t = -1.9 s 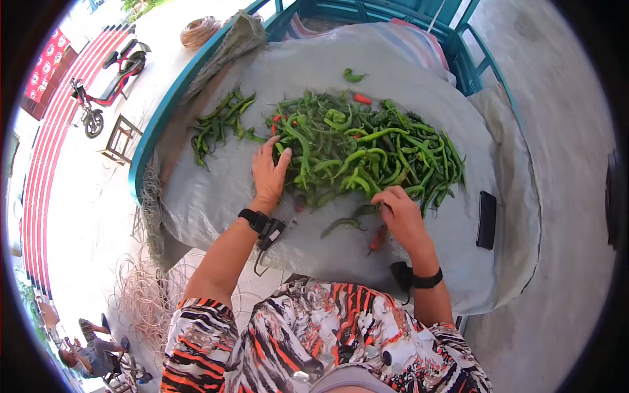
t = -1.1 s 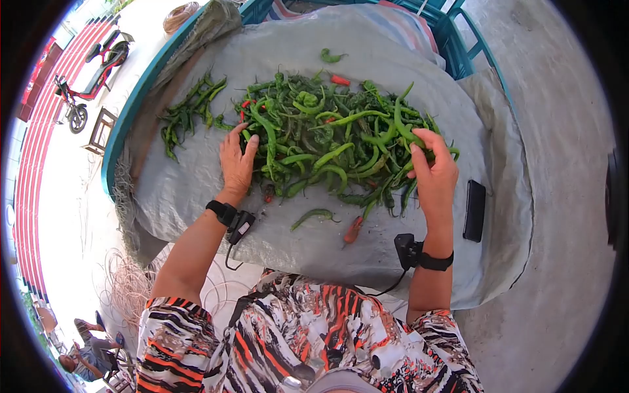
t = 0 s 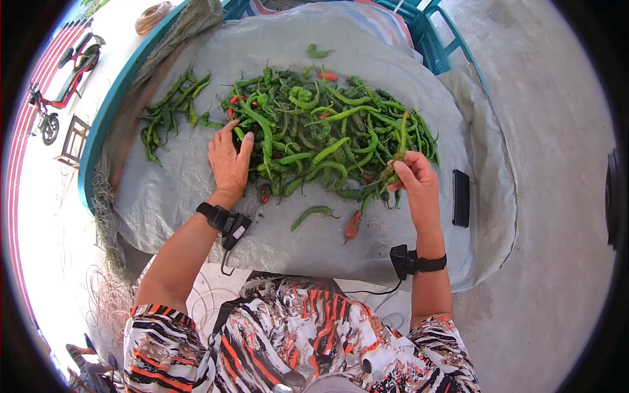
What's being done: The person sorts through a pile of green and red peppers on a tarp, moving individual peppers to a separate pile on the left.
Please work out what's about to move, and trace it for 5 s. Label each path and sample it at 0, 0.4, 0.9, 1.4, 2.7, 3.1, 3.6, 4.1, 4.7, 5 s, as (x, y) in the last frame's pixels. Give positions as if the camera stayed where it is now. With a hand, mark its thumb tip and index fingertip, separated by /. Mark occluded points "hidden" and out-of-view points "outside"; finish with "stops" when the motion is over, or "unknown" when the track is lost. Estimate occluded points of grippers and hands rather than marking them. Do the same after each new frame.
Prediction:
wrinkled orange-red pepper: (353, 225) (353, 225) (353, 225) (353, 225) (358, 208) (358, 103) (356, 95) stops
yellowish green pepper: (401, 145) (395, 157) (380, 166) (367, 153) (322, 127) stops
long green pepper: (294, 157) (294, 157) (294, 157) (294, 157) (294, 157) (294, 157) (275, 176) (334, 101) (337, 110) (337, 110)
tapered green pepper: (263, 126) (263, 126) (263, 126) (263, 126) (263, 126) (263, 126) (266, 145) (284, 125) (302, 105) (302, 105)
arched light green pepper: hidden hidden hidden hidden hidden hidden hidden hidden (286, 134) (288, 153)
left hand: (251, 135)/(236, 121) (251, 136)/(235, 122) (248, 138)/(235, 124) (245, 139)/(235, 126) (241, 141)/(231, 128) (229, 140)/(225, 117) (238, 147)/(246, 131) (271, 162)/(284, 144) (260, 136)/(262, 122) (264, 162)/(259, 157)
right hand: (399, 161)/(395, 157) (398, 171)/(382, 163) (380, 174)/(374, 169) (375, 153)/(367, 150) (374, 214)/(374, 202) (381, 138)/(400, 110) (305, 187)/(301, 175) (360, 144)/(370, 124) (350, 165)/(341, 149) (347, 175)/(346, 170)

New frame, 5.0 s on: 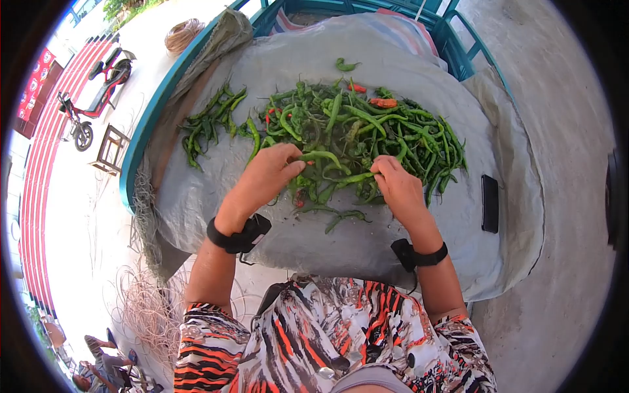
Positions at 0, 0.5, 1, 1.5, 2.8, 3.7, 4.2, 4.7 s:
arched light green pepper: (322, 155) (315, 152) (313, 143) (332, 147) (292, 122) stops
left hand: (301, 162)/(296, 158) (304, 169)/(301, 171) (306, 163)/(299, 164) (320, 170)/(316, 169) (338, 210)/(342, 199) (321, 188)/(326, 172) (330, 214)/(333, 207) (337, 176)/(349, 152)
right hand: (378, 176)/(377, 171) (362, 189)/(364, 180) (377, 196)/(377, 175) (351, 196)/(349, 182) (362, 170)/(379, 149) (382, 156)/(388, 149) (357, 182)/(366, 164) (396, 174)/(402, 155)

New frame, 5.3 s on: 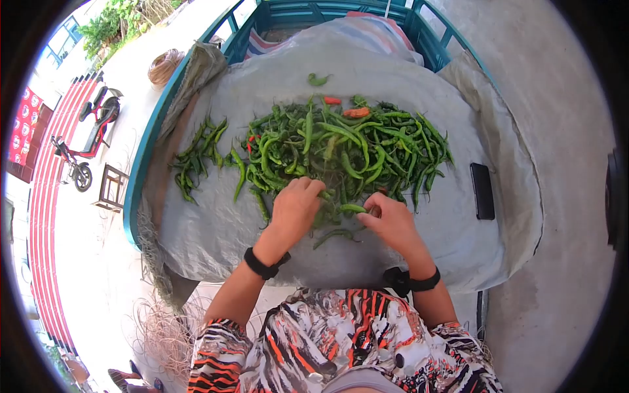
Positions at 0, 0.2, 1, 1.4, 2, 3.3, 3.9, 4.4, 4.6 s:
hooked bright green pepper: (354, 208) (362, 201) (363, 118) stops
left hand: (316, 199)/(321, 187) (315, 201)/(311, 186) (328, 202)/(318, 205) (327, 158)/(318, 165) (352, 202)/(351, 179) (337, 174)/(332, 155) (339, 218)/(344, 189) (353, 242)/(368, 221) (343, 220)/(355, 204)
right hand: (363, 217)/(370, 211) (378, 209)/(387, 202) (367, 200)/(367, 194) (374, 185)/(373, 182) (381, 189)/(373, 179) (397, 162)/(393, 153) (430, 142)/(445, 132) (412, 152)/(423, 147) (410, 158)/(419, 151)

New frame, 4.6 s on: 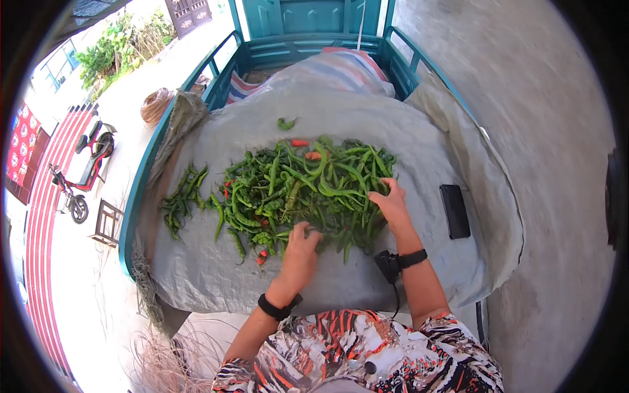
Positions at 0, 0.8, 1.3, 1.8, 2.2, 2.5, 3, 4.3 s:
handful of green peppers: hidden (295, 222) (292, 229) (289, 230) (295, 241) (295, 240) (296, 240) (274, 224)
left hand: (312, 253)/(320, 238) (297, 216)/(300, 212) (300, 229)/(304, 220) (290, 235)/(288, 226) (293, 249)/(291, 239) (293, 245)/(290, 234) (304, 243)/(305, 230) (285, 223)/(288, 221)
right hand: (370, 191)/(381, 183) (324, 249)/(315, 243) (353, 201)/(352, 187) (383, 197)/(372, 194) (333, 242)/(323, 228) (349, 236)/(345, 224) (330, 254)/(327, 236) (347, 234)/(345, 222)

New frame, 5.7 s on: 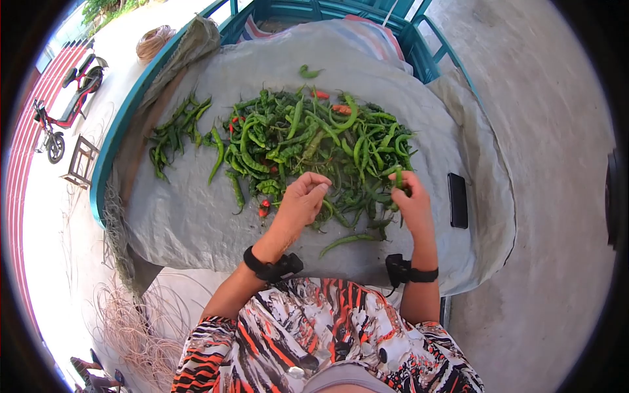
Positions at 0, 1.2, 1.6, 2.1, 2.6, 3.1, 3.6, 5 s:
thin pointed green pepper: (348, 240) (348, 240) (348, 240) (348, 240) (352, 241) (349, 224) (353, 146) hidden
long green pepper: hidden hidden (415, 153) (396, 141) (396, 141) hidden hidden hidden
left hand: (326, 185)/(328, 184) (330, 204)/(333, 201) (330, 207)/(331, 203) (330, 212)/(330, 207) (335, 247)/(338, 236) (326, 232)/(325, 221) (333, 172)/(322, 158) (316, 204)/(315, 196)
right hand: (392, 191)/(392, 178) (380, 171)/(383, 164) (429, 166)/(430, 160) (433, 151)/(437, 140) (387, 191)/(377, 186) (386, 162)/(399, 140) (376, 169)/(380, 147) (386, 180)/(394, 172)

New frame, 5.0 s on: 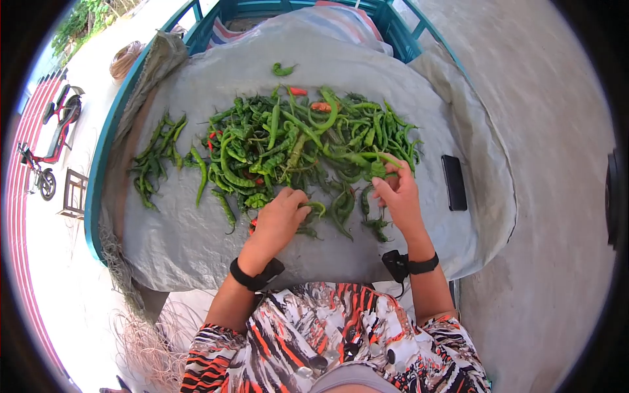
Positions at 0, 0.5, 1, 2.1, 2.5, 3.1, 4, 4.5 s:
stubby green pepper: (376, 171) (375, 162) (357, 138) (357, 138) (357, 138) (357, 138) hidden hidden
small dark green pepper: (375, 227) (375, 227) (375, 227) (382, 221) (384, 218) (365, 202) hidden hidden
left hand: (307, 211)/(304, 203) (308, 199)/(304, 186) (320, 206)/(319, 198) (333, 186)/(331, 173) (320, 177)/(315, 157) (316, 235)/(315, 217) (289, 185)/(283, 153) (274, 221)/(265, 193)
right hand: (375, 178)/(383, 168) (381, 176)/(384, 163) (367, 190)/(366, 185) (378, 228)/(379, 212) (386, 227)/(381, 211) (363, 212)/(372, 204) (333, 224)/(328, 206) (301, 234)/(284, 206)

